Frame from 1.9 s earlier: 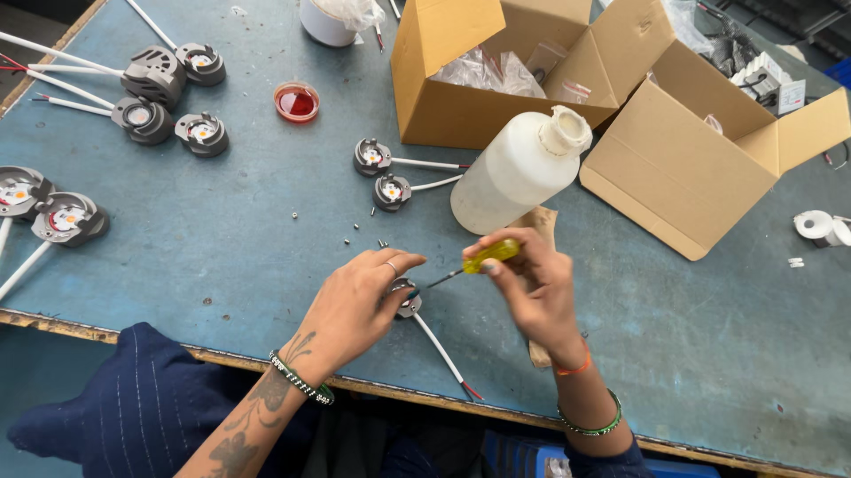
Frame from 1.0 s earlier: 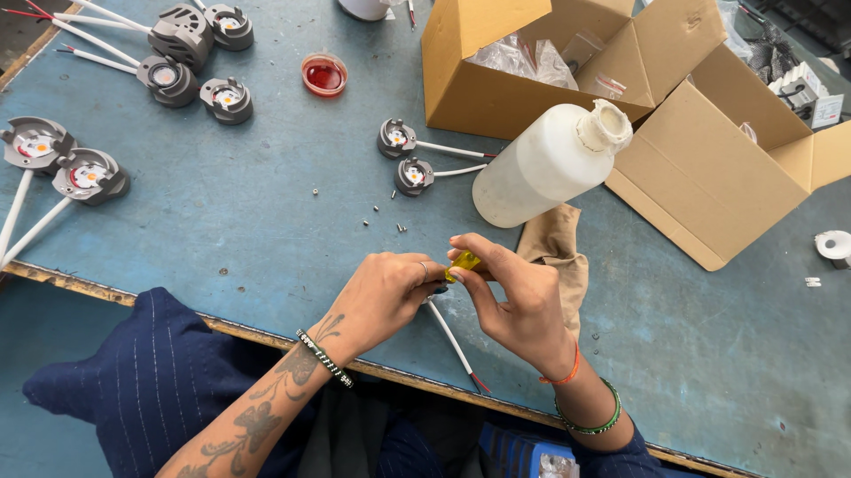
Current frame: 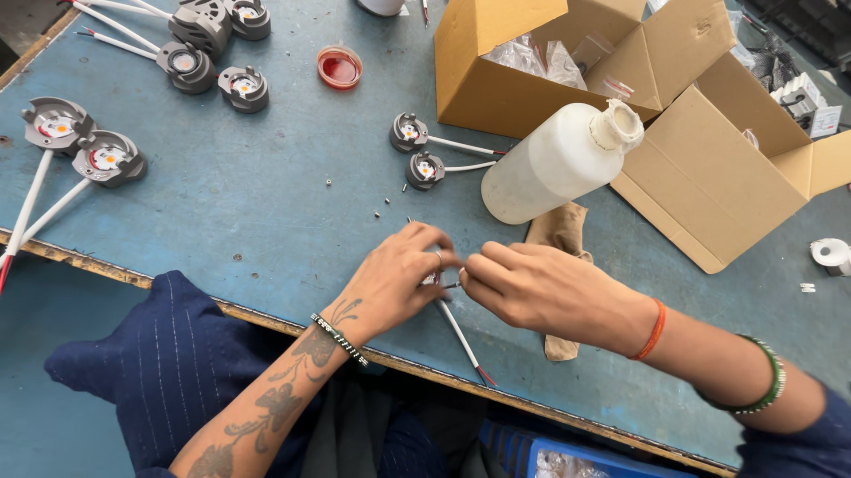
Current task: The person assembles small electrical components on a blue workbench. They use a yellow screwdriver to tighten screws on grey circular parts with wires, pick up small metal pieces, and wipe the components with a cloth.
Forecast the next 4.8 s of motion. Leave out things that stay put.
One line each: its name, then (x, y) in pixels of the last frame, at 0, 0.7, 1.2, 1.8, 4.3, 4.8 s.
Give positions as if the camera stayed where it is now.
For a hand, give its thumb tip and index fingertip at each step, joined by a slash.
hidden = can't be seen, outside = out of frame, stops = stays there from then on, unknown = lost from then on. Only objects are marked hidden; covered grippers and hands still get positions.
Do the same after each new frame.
yellow-handled screwdriver: (459, 283) (450, 282) (487, 274) (463, 286) (454, 242) (454, 242)
left hand: (442, 293)/(456, 266) (426, 290)/(440, 262) (418, 295)/(442, 266) (435, 308)/(436, 274) unknown
right hand: (499, 294)/(481, 274) (497, 281)/(484, 267) (484, 273)/(481, 279) (502, 300)/(473, 275) unknown

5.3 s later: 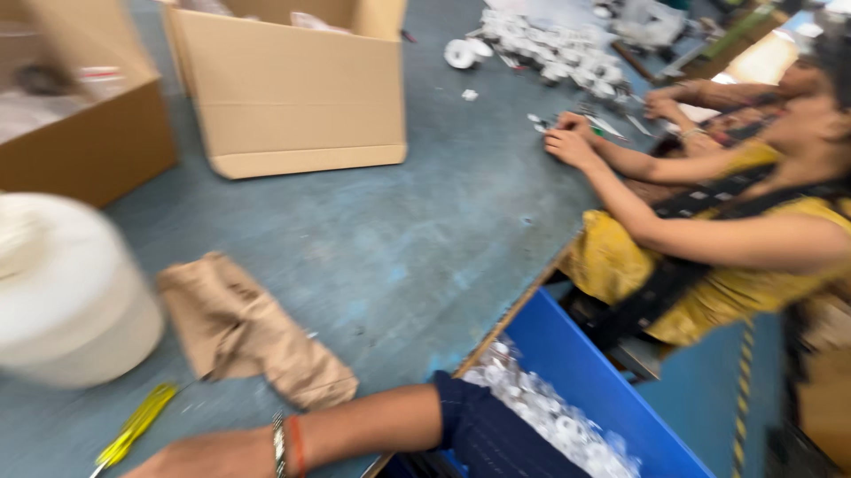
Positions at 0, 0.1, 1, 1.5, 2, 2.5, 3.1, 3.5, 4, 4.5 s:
yellow-handled screwdriver: (117, 447) (117, 447) (117, 447) (117, 447) (158, 411) (189, 386) outside hidden hidden hidden
left hand: (190, 453)/(153, 410) outside/(127, 437) outside outside outside outside outside outside outside outside
right hand: outside outside outside outside (170, 416)/(151, 402) (188, 369)/(170, 342) outside (42, 460)/outside outside outside

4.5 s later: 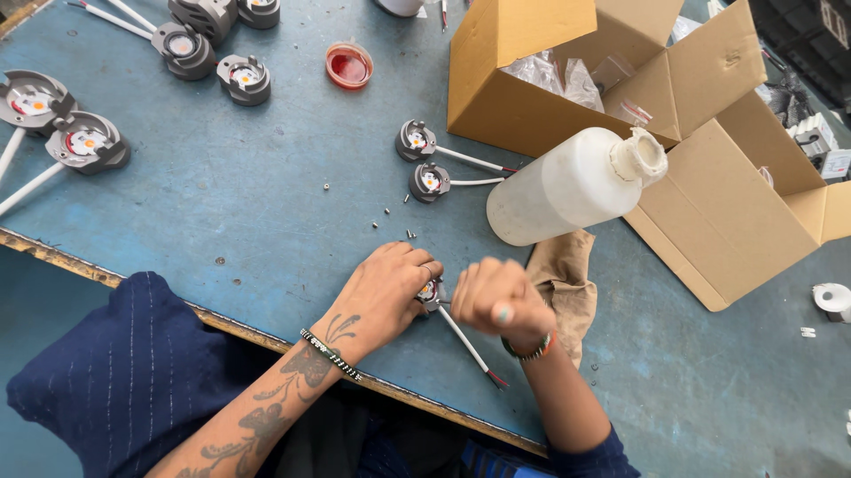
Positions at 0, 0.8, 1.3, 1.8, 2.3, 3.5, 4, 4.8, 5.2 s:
yellow-handled screwdriver: hidden hidden (480, 291) (483, 287) (486, 282) (473, 318) (498, 299) (499, 302) (535, 319)
grey circular part with white wire: (429, 292) (426, 287) (425, 303) (455, 322) (438, 286) (443, 305) (454, 325) (447, 317) (437, 296)
beige cloth: (568, 289) (568, 289) (568, 289) (568, 289) (568, 289) (520, 327) (514, 300) (605, 300) (605, 300)
left hand: (419, 308)/(439, 273) (415, 301)/(434, 266) (462, 305)/(485, 275) (506, 289)/(504, 268) (480, 290)/(497, 267) (438, 319)/(453, 279) (464, 320)/(480, 306) (461, 316)/(473, 301) (444, 314)/(444, 274)
right hand: (506, 293)/(514, 310) (490, 291)/(480, 313) (497, 266)/(494, 213) (506, 265)/(506, 234) (502, 282)/(493, 263) (592, 287)/(539, 302) (537, 284)/(530, 268) (501, 314)/(493, 288) (539, 331)/(536, 316)

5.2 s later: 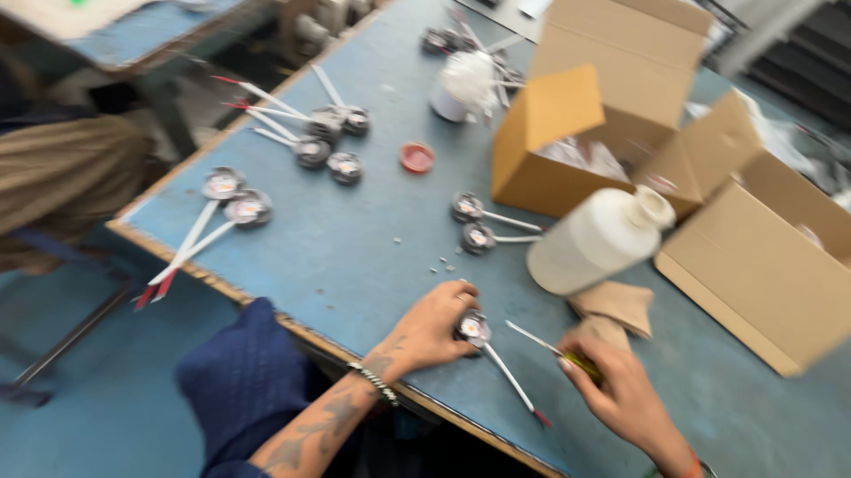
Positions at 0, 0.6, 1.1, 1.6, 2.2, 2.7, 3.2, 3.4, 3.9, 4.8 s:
yellow-handled screwdriver: (562, 355) (528, 346) (506, 337) (502, 342) (512, 341) (515, 344) (528, 344) (541, 318) (525, 314) hidden
grey circular part with white wire: (472, 328) (458, 289) (446, 296) (456, 309) (454, 316) (459, 314) (454, 312) (438, 301) (442, 306) (426, 308)
left hand: (478, 344)/(478, 310) (440, 257)/(465, 278) (454, 262)/(460, 284) (471, 278)/(467, 306) (458, 283)/(462, 303) (464, 282)/(469, 306) (449, 271)/(459, 298) (426, 262)/(447, 284) (453, 281)/(453, 270) (434, 307)/(429, 274)
right hand: (566, 365)/(564, 352) (521, 359)/(506, 334) (509, 350)/(494, 327) (509, 341)/(482, 347) (516, 353)/(497, 327) (521, 346)/(499, 359) (517, 357)/(505, 328) (552, 340)/(521, 313) (508, 350)/(496, 328) (482, 284)/(471, 276)

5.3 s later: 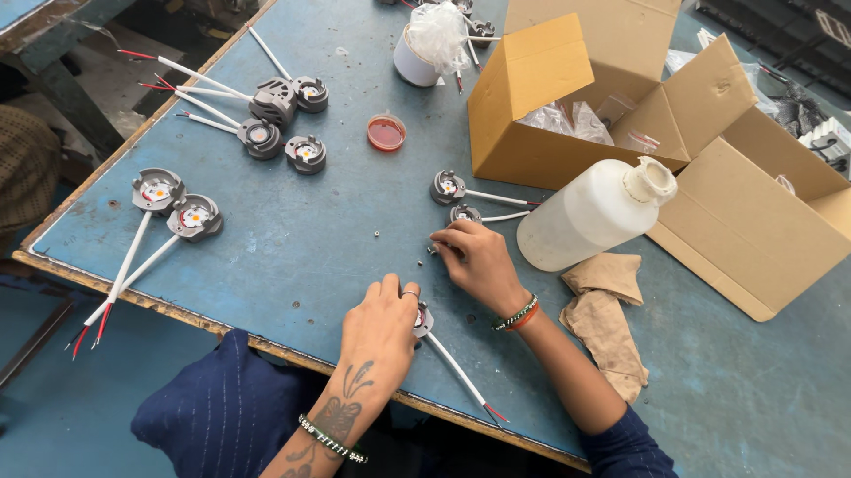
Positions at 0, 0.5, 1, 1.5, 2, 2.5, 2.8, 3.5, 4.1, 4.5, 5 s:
grey circular part with white wire: (420, 319) (420, 321) (421, 322) (424, 323) (429, 323) (429, 321) (430, 321) (435, 323) (450, 331) stops
small metal screw: hidden hidden hidden (441, 284) (479, 301) (516, 318) (538, 328) (505, 320) (477, 313) stops
left hand: (408, 337)/(412, 296) (405, 336)/(409, 298) (406, 335)/(410, 296) (409, 339)/(416, 297) (418, 340)/(425, 294) (423, 343)/(427, 295) (424, 345)/(429, 295) (426, 345)/(430, 298) (441, 353)/(447, 301) stops
right hand: (439, 248)/(435, 241) (435, 246)/(436, 239) (424, 267)/(420, 259) (451, 292)/(449, 285) (526, 280)/(514, 272) (553, 334)/(555, 323) (558, 312)/(552, 304) (523, 331)/(526, 324) (486, 322)/(480, 314) stops

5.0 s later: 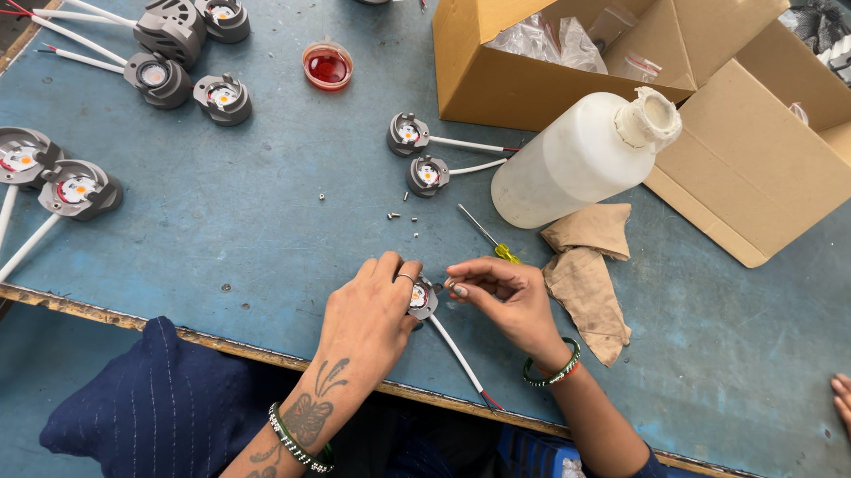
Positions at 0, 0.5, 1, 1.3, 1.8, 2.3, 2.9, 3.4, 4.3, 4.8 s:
right hand: (460, 290)/(451, 272) (460, 290)/(452, 279) (460, 285)/(458, 278) (461, 286)/(456, 276) (460, 293)/(449, 282) (441, 314)/(428, 302) (437, 314)/(428, 302) (430, 314)/(428, 302) stops

